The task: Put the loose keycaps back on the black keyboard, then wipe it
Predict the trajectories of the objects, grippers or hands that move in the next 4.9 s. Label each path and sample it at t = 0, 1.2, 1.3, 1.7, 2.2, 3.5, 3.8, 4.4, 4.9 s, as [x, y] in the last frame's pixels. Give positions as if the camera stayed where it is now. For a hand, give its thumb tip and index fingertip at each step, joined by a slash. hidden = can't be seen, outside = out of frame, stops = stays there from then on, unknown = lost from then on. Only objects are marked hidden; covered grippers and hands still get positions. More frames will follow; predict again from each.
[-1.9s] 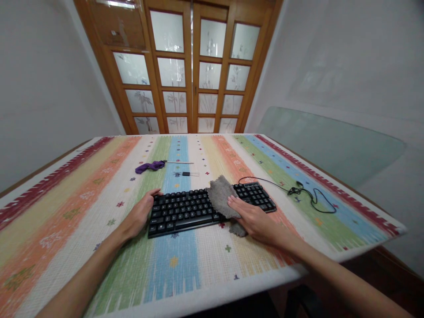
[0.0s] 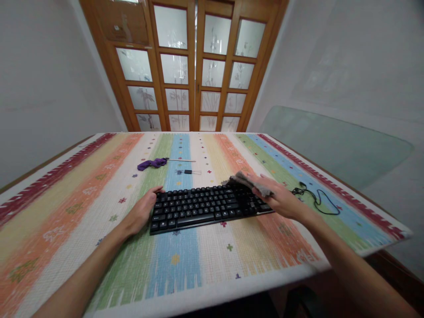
gray cleaning cloth: [251, 185] [244, 199] [239, 198] [237, 198] hidden [244, 205] [248, 214] [229, 181] [241, 194]
right hand: [253, 194]/[244, 182] [233, 184]/[235, 186] [227, 183]/[229, 184] [222, 182]/[224, 184] unknown

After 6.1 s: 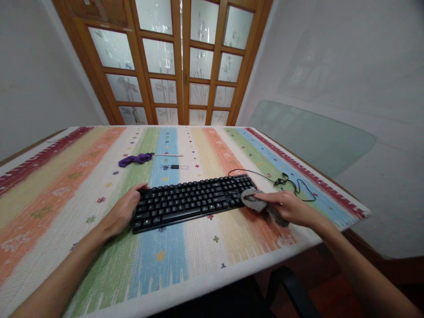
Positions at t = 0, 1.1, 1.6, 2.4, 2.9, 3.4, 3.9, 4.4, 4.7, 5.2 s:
gray cleaning cloth: [258, 203] [246, 191] [245, 191] [245, 189] [256, 194] [210, 182] [221, 198] [205, 184] [198, 182] [149, 189]
left hand: [139, 192]/[147, 186] [139, 192]/[147, 186] [139, 192]/[147, 186] [139, 192]/[148, 186] [139, 191]/[148, 186] [139, 193]/[147, 187] [139, 193]/[147, 187] [136, 191]/[147, 186] [130, 189]/[145, 184] [125, 188]/[141, 181]
right hand: [269, 203]/[251, 198] [257, 201]/[240, 195] [255, 197]/[244, 189] [257, 198]/[240, 193] [268, 200]/[249, 194] [218, 185]/[205, 182] [229, 208]/[213, 206] [214, 186]/[202, 186] [193, 189]/[191, 192] [146, 202]/[142, 199]

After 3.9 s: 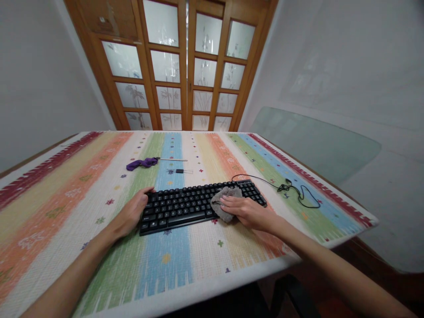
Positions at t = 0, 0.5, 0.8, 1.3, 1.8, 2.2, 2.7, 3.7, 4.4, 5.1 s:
gray cleaning cloth: [225, 202] [210, 188] [204, 186] [157, 192] [160, 205] [170, 202] [187, 218] [204, 195] [194, 160] [200, 161]
left hand: [147, 195]/[154, 190] [145, 194]/[154, 189] [140, 191]/[152, 187] [135, 190]/[148, 184] [139, 192]/[151, 186] [144, 195]/[154, 187] [157, 202]/[159, 191] [160, 207]/[158, 191] [159, 207]/[156, 191] [157, 203]/[156, 190]
right hand: [234, 212]/[218, 210] [218, 191]/[207, 190] [198, 193]/[196, 196] [153, 204]/[149, 202] [155, 230]/[148, 220] [175, 219]/[160, 211] [199, 232]/[180, 229] [214, 192]/[198, 190] [195, 163]/[190, 161] [209, 228]/[198, 189]

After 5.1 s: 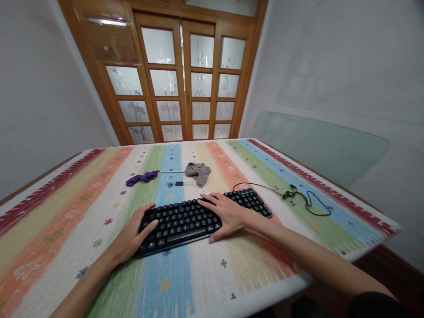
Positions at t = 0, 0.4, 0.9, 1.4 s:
black keyboard: [202, 220] [203, 219] [205, 217] [238, 181]
left hand: [156, 220]/[155, 206] [151, 215]/[156, 206] [143, 211]/[150, 201] [140, 210]/[144, 197]
right hand: [211, 246]/[198, 203] [210, 242]/[194, 202] [210, 241]/[195, 204] [224, 192]/[229, 170]

